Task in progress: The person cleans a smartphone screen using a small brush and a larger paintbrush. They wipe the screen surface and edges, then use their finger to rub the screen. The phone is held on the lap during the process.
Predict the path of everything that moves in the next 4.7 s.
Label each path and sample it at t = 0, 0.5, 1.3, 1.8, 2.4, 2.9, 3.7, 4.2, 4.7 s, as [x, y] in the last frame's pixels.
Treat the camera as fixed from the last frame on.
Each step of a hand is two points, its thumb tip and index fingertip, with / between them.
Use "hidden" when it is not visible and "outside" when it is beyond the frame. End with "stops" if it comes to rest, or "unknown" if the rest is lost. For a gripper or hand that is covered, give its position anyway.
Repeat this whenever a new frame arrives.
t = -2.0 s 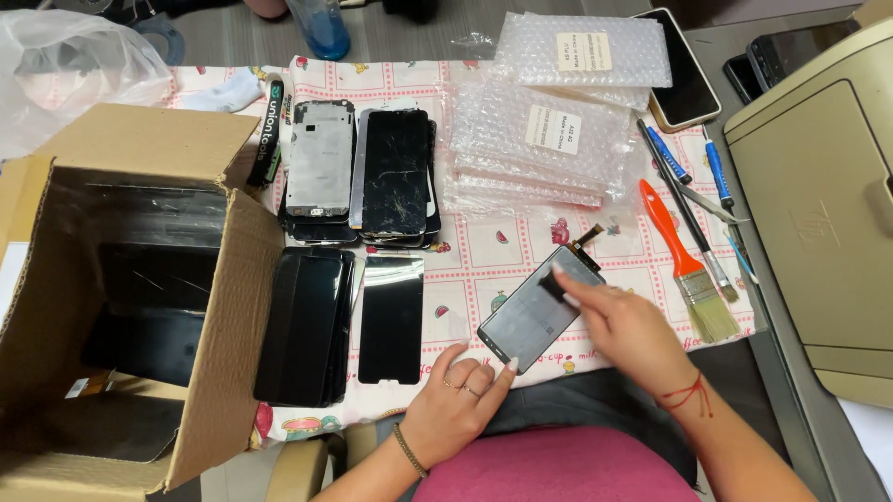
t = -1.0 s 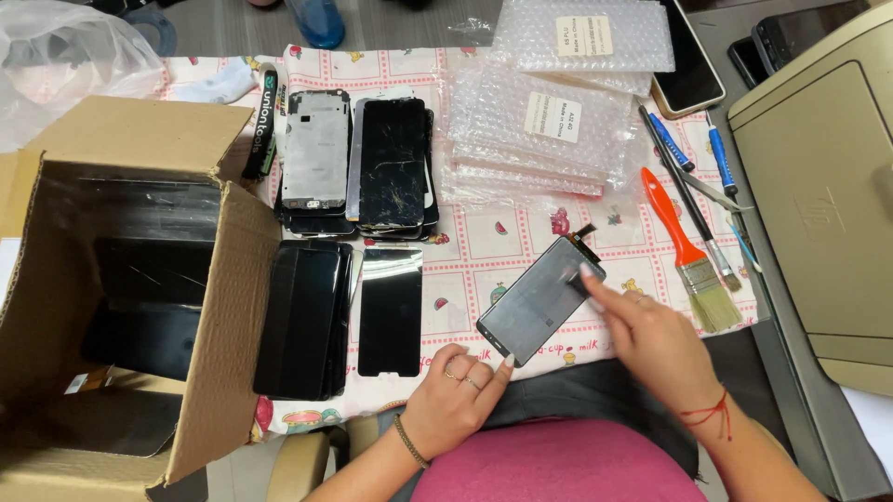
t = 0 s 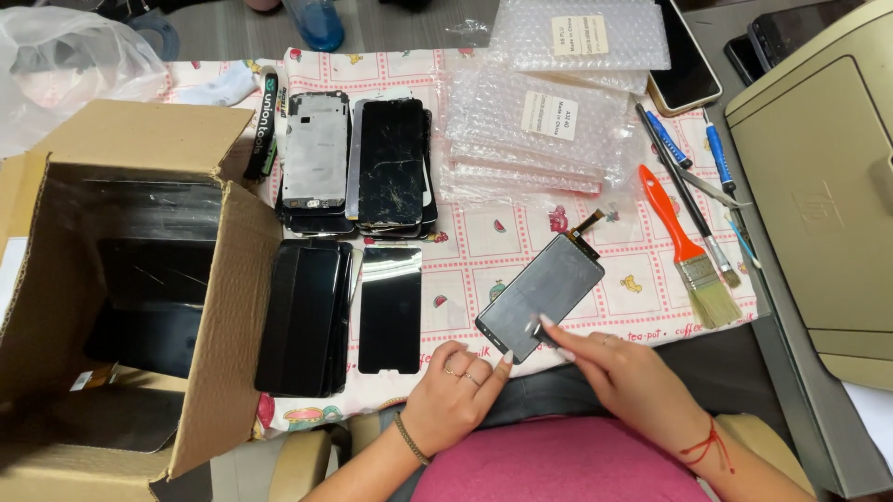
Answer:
small black cleaning pad: [541, 332] [511, 348] [505, 300] [540, 264] [515, 291] [512, 322] [519, 279] [492, 312] [503, 296]
right hand: [575, 360]/[544, 324] [551, 367]/[518, 332] [531, 330]/[505, 292] [562, 291]/[541, 257] [551, 331]/[516, 290] [538, 349]/[511, 311] [547, 311]/[517, 270] [543, 342]/[492, 303] [545, 333]/[499, 289]

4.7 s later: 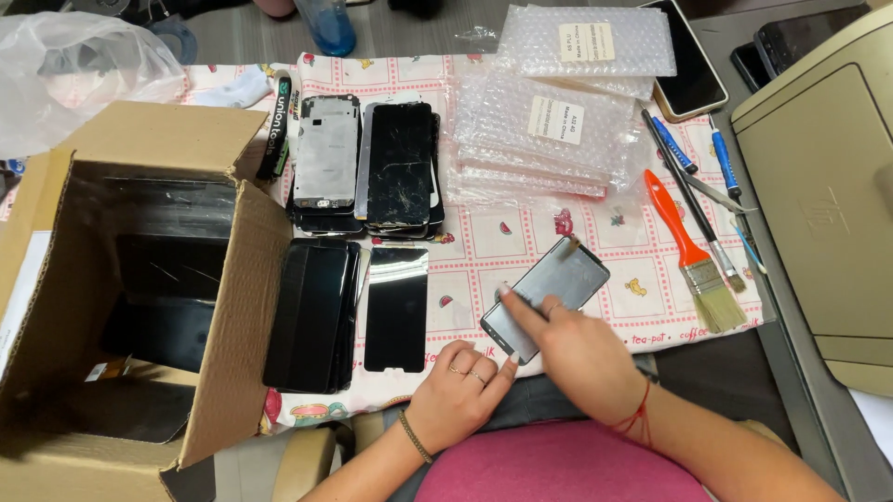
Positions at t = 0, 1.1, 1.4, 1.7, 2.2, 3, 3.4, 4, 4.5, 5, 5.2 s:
small black cleaning pad: [509, 297] [506, 329] [598, 247] [517, 324] [573, 269] [510, 356] [578, 273] [520, 352] [559, 333] [565, 298] [520, 348]
right hand: [551, 335]/[506, 290] [543, 353]/[507, 320] [626, 276]/[605, 237] [562, 356]/[518, 319] [600, 300]/[574, 258] [551, 383]/[515, 353] [608, 300]/[582, 264] [558, 380]/[526, 347] [587, 352]/[556, 321] [601, 342]/[570, 294] [566, 378]/[526, 343]

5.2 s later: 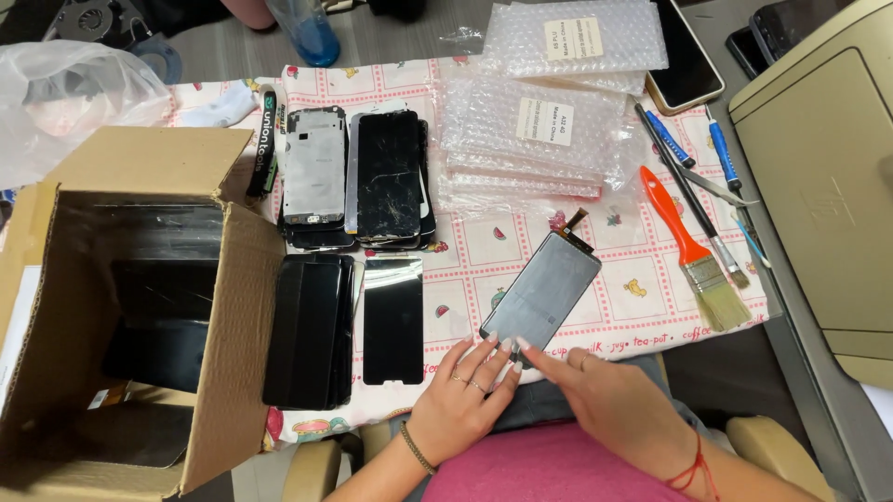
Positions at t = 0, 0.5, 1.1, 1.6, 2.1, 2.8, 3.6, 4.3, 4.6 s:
gray phone screen panel with flex cable: [540, 297] [540, 300] [541, 300] [539, 299] [541, 299] [540, 299] [540, 300] [549, 310] [544, 317]
small black cleaning pad: [520, 354] [571, 264] [532, 306] [516, 295] [497, 310] [519, 267] [502, 350] [577, 380] [600, 350]
left hand: [506, 381]/[516, 373] [503, 382]/[515, 374] [504, 382]/[515, 375] [503, 383]/[515, 375] [506, 384]/[517, 372] [504, 382]/[517, 371] [500, 381]/[514, 366] [516, 383]/[525, 354] [511, 380]/[514, 363]
right hand: [569, 383]/[526, 348] [603, 311]/[574, 262] [557, 330]/[530, 292] [552, 332]/[514, 290] [522, 327]/[495, 298] [558, 300]/[518, 261] [554, 381]/[506, 349] [614, 403]/[575, 373] [631, 374]/[600, 333]

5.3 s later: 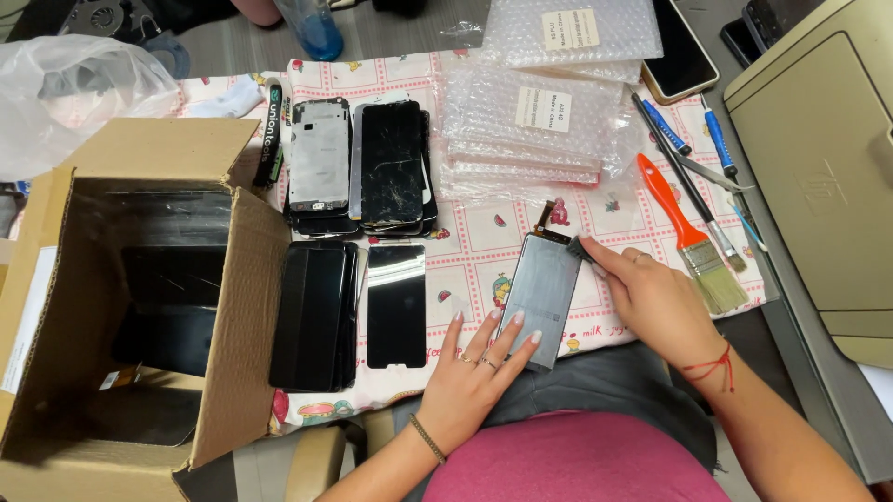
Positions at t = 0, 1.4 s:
small black cleaning pad: [579, 250] [540, 220]
right hand: [609, 277]/[584, 240] [569, 235]/[540, 212]

